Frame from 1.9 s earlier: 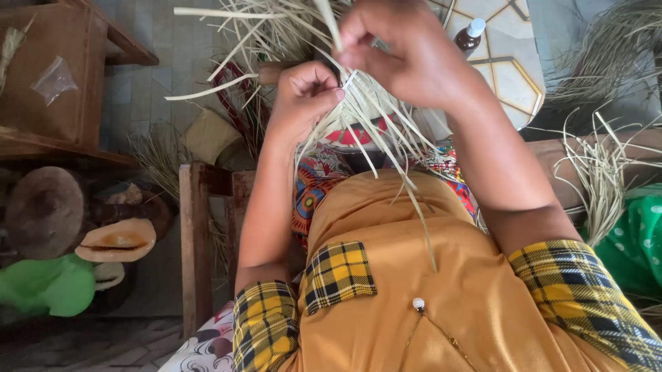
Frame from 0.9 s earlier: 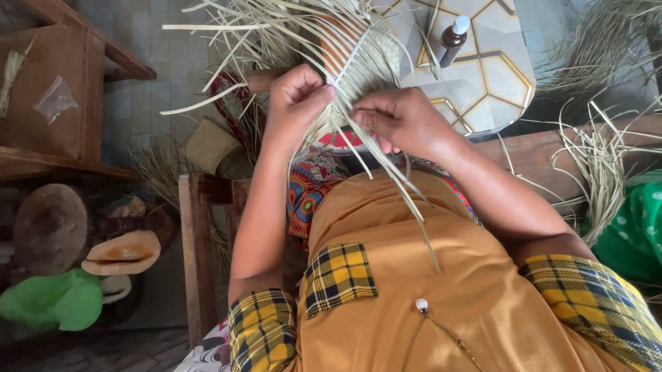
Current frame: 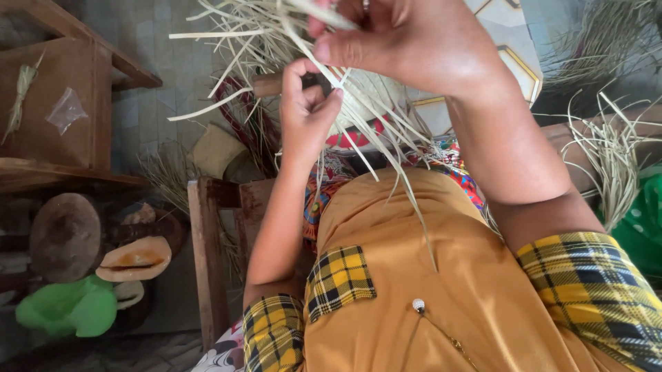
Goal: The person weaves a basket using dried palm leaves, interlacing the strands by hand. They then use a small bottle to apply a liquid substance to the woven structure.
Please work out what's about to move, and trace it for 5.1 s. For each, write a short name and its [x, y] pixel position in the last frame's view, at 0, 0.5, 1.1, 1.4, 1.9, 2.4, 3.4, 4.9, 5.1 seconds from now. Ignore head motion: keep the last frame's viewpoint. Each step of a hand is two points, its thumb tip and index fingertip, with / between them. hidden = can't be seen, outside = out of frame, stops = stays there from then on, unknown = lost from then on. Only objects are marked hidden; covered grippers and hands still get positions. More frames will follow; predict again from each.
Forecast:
partly woven palm-leaf basket: [346, 83] [347, 92] [347, 73] [353, 63] [351, 75] [353, 74] [352, 68] [355, 64] [361, 62]
left hand: [339, 94]/[321, 75] [339, 95]/[319, 51] [336, 95]/[304, 36] [333, 89]/[302, 39] [340, 87]/[316, 33] [340, 87]/[324, 34] [345, 83]/[306, 27] [344, 69]/[314, 23] [346, 76]/[299, 23]
right hand: [319, 51]/[316, 15] [331, 74]/[337, 68] [381, 134]/[394, 111] [356, 112]/[377, 101] [359, 76]/[355, 87] [352, 56]/[335, 57] [374, 87]/[377, 84] [370, 75]/[378, 87] [398, 99]/[404, 83]

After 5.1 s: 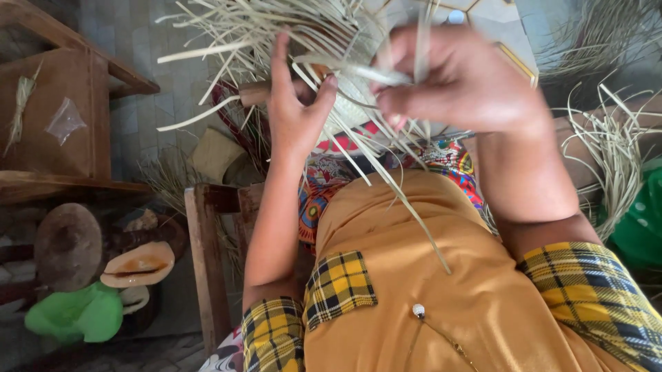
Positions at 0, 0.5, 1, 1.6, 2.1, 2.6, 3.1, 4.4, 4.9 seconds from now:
partly woven palm-leaf basket: [341, 70] [349, 70] [338, 70] [334, 73] [332, 77] [341, 88] [342, 86] [344, 83] [349, 76]
left hand: [331, 83]/[280, 32] [332, 73]/[301, 18] [329, 76]/[320, 23] [333, 77]/[323, 26] [332, 77]/[322, 23] [334, 75]/[318, 22] [335, 79]/[310, 15] [337, 75]/[314, 10] [333, 66]/[321, 15]
right hand: [377, 110]/[382, 94] [373, 122]/[410, 146] [364, 110]/[362, 61] [346, 112]/[342, 112] [352, 32]/[359, 21] [335, 67]/[333, 67] [327, 41]/[321, 46] [351, 97]/[372, 86] [318, 24]/[308, 10]

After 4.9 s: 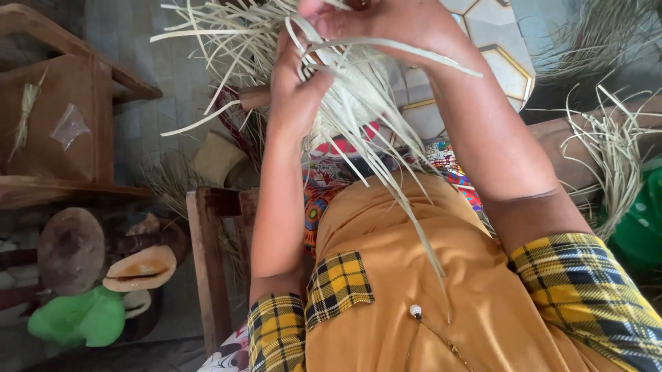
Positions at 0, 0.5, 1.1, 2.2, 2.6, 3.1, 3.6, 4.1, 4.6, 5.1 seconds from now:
left hand: [331, 69]/[319, 19] [330, 74]/[318, 23] [334, 70]/[313, 3] [335, 73]/[312, 1] [329, 73]/[320, 2] [341, 64]/[319, 5] [339, 68]/outside [350, 58]/[304, 8] [331, 65]/[297, 33] [337, 61]/[288, 13]
right hand: [315, 28]/[306, 14] [322, 47]/[320, 41] [363, 69]/[367, 69] [382, 82]/[373, 92] [351, 85]/[356, 85] [324, 18]/[329, 12] [326, 45]/[326, 41] [365, 66]/[367, 60] [361, 64]/[378, 71] [366, 80]/[366, 81]

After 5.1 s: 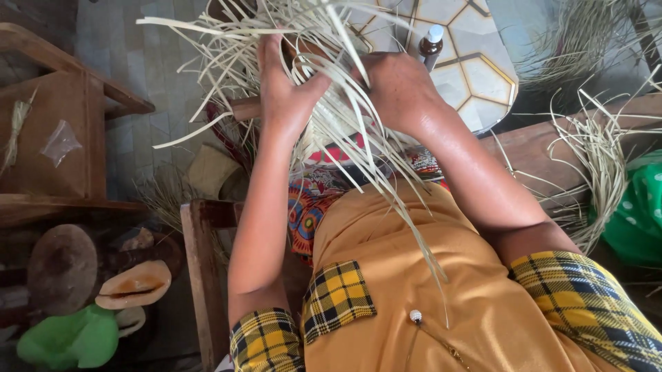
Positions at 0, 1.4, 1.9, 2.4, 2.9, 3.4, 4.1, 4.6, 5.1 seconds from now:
left hand: [326, 73]/[277, 28] [330, 73]/[319, 7] [331, 75]/[309, 6] [345, 65]/[297, 6] [332, 67]/[300, 34] [330, 64]/[311, 40] [332, 66]/[274, 29] [345, 68]/[310, 27] [337, 62]/[318, 3]
right hand: [355, 91]/[355, 92] [335, 52]/[330, 54] [323, 48]/[335, 52] [347, 83]/[333, 62] [379, 93]/[395, 110] [372, 92]/[372, 89] [346, 68]/[358, 54] [317, 40]/[327, 43] [333, 38]/[323, 34]

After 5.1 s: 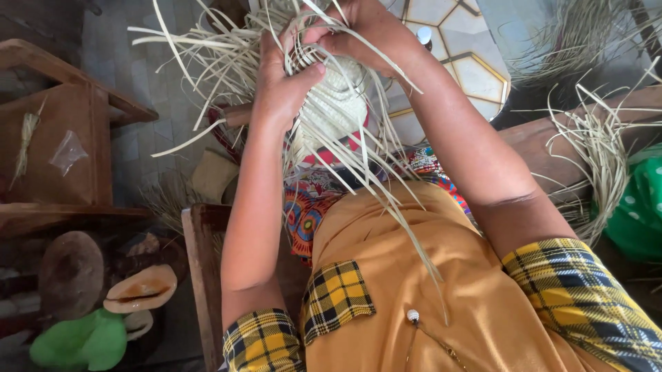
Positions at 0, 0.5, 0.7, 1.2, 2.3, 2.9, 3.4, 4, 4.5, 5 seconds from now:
left hand: [323, 67]/[302, 11] [319, 72]/[297, 9] [338, 62]/[287, 8] [319, 64]/[298, 46] [321, 70]/[311, 36] [328, 62]/[266, 23] [326, 65]/[305, 14] [326, 64]/[301, 25] [326, 60]/[278, 4] [321, 64]/[297, 3]
right hand: [318, 44]/[308, 40] [324, 15]/[324, 36] [331, 69]/[327, 51] [361, 69]/[354, 77] [348, 69]/[358, 69] [320, 20]/[320, 16] [325, 47]/[337, 31] [297, 14]/[300, 10] [364, 61]/[354, 56] [357, 52]/[357, 57]

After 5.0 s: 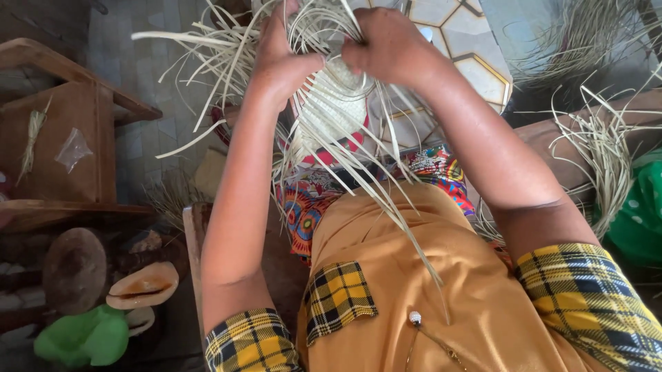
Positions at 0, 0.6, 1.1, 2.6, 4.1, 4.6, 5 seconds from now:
left hand: [319, 63]/[295, 3] [327, 59]/[302, 4] [326, 35]/outside [312, 42]/outside [317, 37]/outside [332, 42]/outside [199, 10]/[182, 10]
right hand: [355, 52]/[356, 57] [300, 14]/[330, 39] [314, 37]/[327, 45] [318, 26]/[320, 14] outside [378, 58]/[348, 58] [392, 143]/[412, 136]

